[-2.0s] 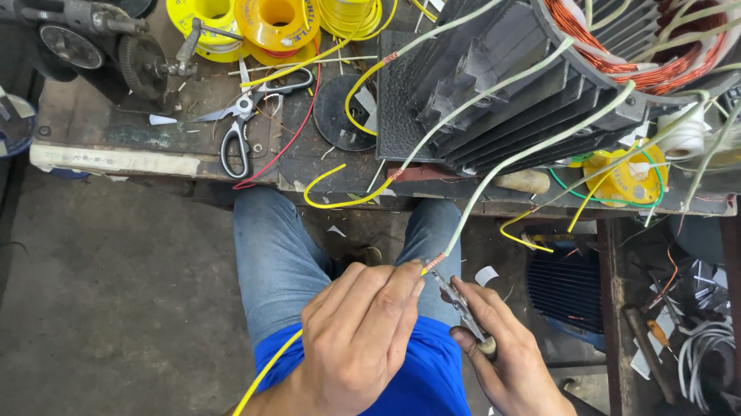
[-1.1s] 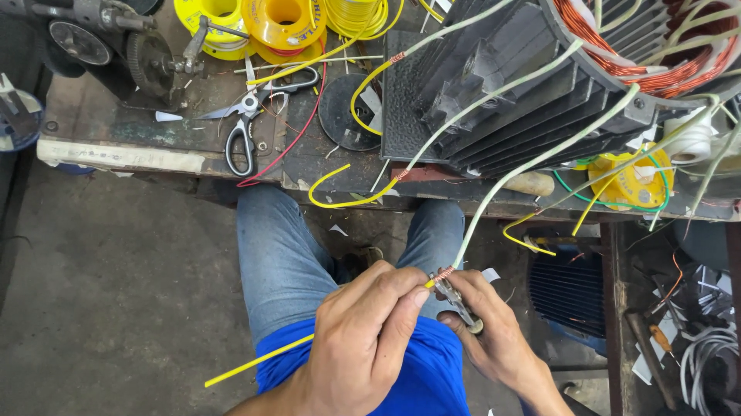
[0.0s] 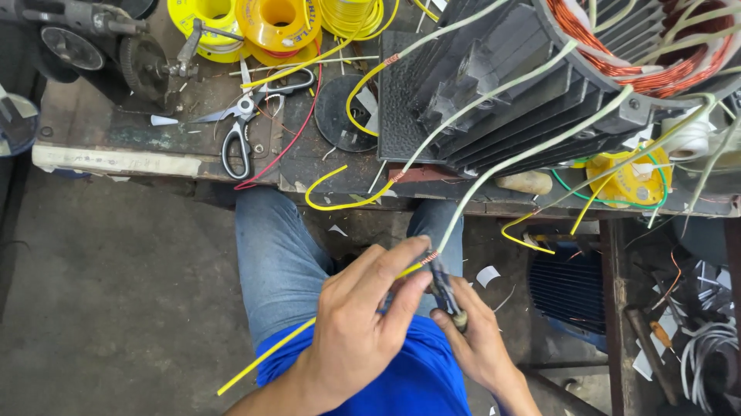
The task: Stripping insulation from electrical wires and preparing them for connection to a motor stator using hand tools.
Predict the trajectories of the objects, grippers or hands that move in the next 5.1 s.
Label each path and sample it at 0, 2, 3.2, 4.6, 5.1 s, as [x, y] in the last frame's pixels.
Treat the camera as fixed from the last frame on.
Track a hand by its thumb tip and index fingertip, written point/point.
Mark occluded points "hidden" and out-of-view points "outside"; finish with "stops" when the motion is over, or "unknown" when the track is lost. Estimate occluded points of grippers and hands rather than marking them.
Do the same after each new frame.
wire stripper with beige handles: [446, 294] [314, 126] stops
yellow wire piece: [310, 324] [406, 291] [519, 325] [408, 253] [408, 253]
white sleeved stator lead: [521, 154] [502, 164] [539, 163] [530, 146] [530, 146]
right hand: [434, 312]/[436, 278] [407, 261]/[401, 242] [464, 255]/[453, 270] [431, 255]/[427, 254] [430, 255]/[426, 253]

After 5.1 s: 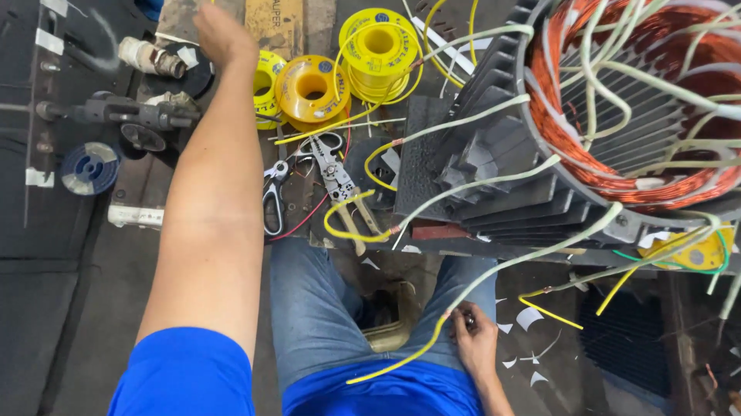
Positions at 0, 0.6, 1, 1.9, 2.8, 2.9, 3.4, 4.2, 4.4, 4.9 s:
wire stripper with beige handles: [340, 187] [340, 187] [340, 187] [344, 190] outside outside [423, 391] [419, 376] [418, 372] [416, 365]
yellow wire piece: [211, 3] [239, 161] [375, 366] [355, 356] [353, 356] [351, 361] [385, 357] [391, 350] [392, 346] [300, 372]
left hand: [224, 21]/[232, 22] [257, 205]/[241, 186] [349, 375]/[355, 371] [341, 367]/[362, 369] [373, 346]/[384, 342] [374, 352]/[386, 347] [379, 369]/[389, 361] [384, 361]/[391, 355] [385, 357]/[389, 347] [385, 353]/[386, 348]
right hand: [457, 311]/[452, 307] outside/[385, 389] [398, 346]/[376, 325] [347, 240]/[352, 207] outside outside/[401, 399] outside/[390, 380] [400, 410]/[394, 361] [401, 404]/[396, 359] [402, 389]/[395, 357]

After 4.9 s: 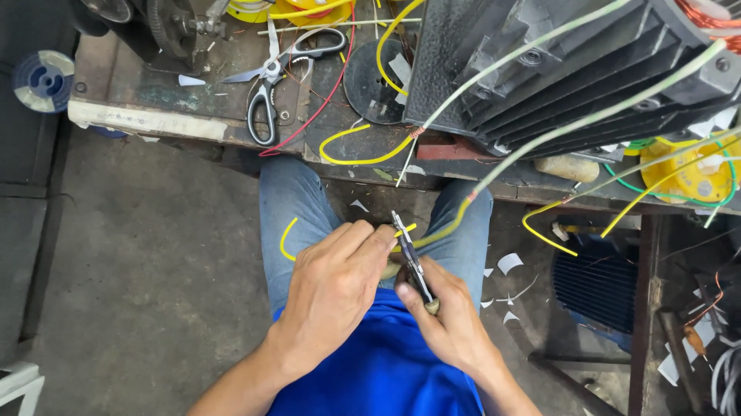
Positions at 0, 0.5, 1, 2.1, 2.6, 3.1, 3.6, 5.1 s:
wire stripper with beige handles: [415, 268] [413, 265] [413, 266] [400, 247] [413, 253] [411, 253] [412, 248] [475, 247]
yellow wire piece: [295, 258] [298, 253] [289, 240] [317, 241] [311, 237] [308, 235] [319, 233] [478, 188]
left hand: [388, 243]/[389, 238] [390, 239]/[391, 238] [382, 235]/[387, 232] [386, 214]/[390, 219] [392, 229]/[395, 230] [388, 226]/[388, 229] [392, 223]/[392, 227] [432, 194]/[438, 188]
right hand: [400, 287]/[393, 260] [402, 280]/[404, 283] [399, 293]/[389, 282] [388, 263]/[387, 268] [400, 279]/[398, 266] [401, 279]/[396, 273] [398, 267]/[398, 252] [437, 213]/[439, 202]

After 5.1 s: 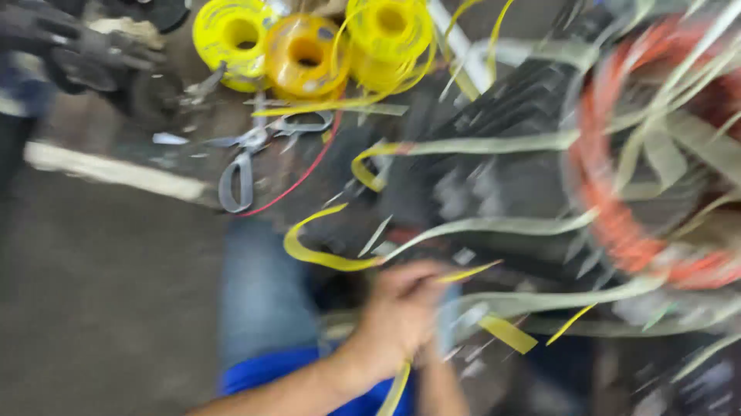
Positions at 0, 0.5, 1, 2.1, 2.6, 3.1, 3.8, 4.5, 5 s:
wire stripper with beige handles: [446, 321] [386, 289] [333, 166] stops
yellow wire piece: [452, 277] [277, 349] [274, 363] outside [353, 382] [371, 398] [499, 398] outside outside
white sleeved stator lead with copper tip: hidden hidden hidden outside outside outside [698, 363] [683, 338] [706, 356]
left hand: [407, 276]/[413, 272] [297, 330]/[320, 326] [280, 359]/[293, 358] outside outside outside [518, 401]/[534, 390] [582, 415]/[585, 413] outside
right hand: [412, 281]/[415, 270] [366, 318]/[370, 272] [356, 308]/[360, 287] outside outside outside outside/[557, 372] [557, 403]/[563, 391] [571, 403]/[574, 397]

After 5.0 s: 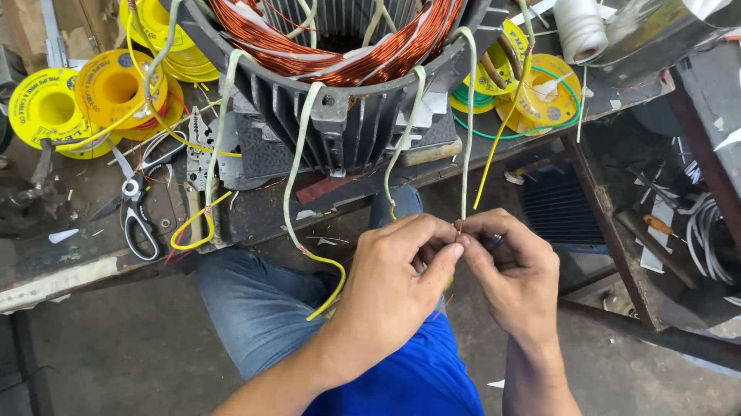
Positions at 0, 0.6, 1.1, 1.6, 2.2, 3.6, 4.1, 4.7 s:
yellow wire piece: [447, 281] [468, 284] [468, 231] [460, 235] [457, 259] hidden [511, 203] [506, 200]
white sleeved stator lead with copper tip: [470, 121] [478, 124] [477, 119] [478, 123] [479, 121] [479, 95] [451, 97] [439, 99]
left hand: [456, 248]/[457, 248] [473, 238]/[474, 235] [464, 221]/[463, 220] [459, 230]/[456, 225] [469, 230]/[470, 231] [541, 220]/[527, 226] [496, 201]/[485, 214] [490, 223]/[482, 210]
right hand: [462, 237]/[460, 231] [474, 233]/[472, 231] [474, 239]/[469, 222] [474, 235]/[463, 230] [475, 243]/[473, 231] [557, 244]/[554, 240] [537, 216]/[518, 199] [538, 210]/[511, 196]

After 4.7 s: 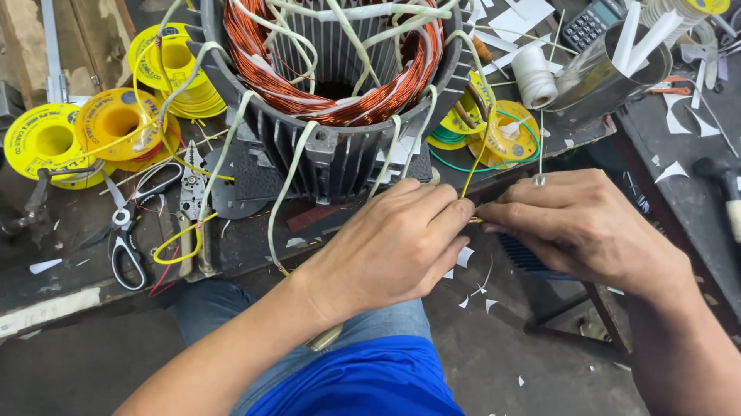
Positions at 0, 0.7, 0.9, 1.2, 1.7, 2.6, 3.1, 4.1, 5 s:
yellow wire piece: [477, 220] [527, 215] [524, 215] [522, 206] [556, 239] [569, 327] [507, 256] [532, 326] [375, 318]
white sleeved stator lead with copper tip: [419, 136] [413, 133] [412, 132] [410, 133] [411, 143] [415, 138] [411, 135] [412, 138] [386, 174]
left hand: [465, 240]/[457, 228] [444, 211]/[443, 222] [441, 210]/[440, 224] [445, 209]/[446, 216] [476, 241]/[480, 242] [421, 243]/[414, 260] [450, 220]/[436, 240] [438, 254]/[423, 274] [401, 302]/[390, 270]
right hand: [503, 227]/[481, 216] [609, 178]/[588, 126] [594, 200]/[577, 167] [524, 243]/[523, 227] [466, 231]/[448, 214] [457, 231]/[455, 221] [475, 318]/[453, 287] [495, 128]/[455, 107] [393, 262]/[377, 250]

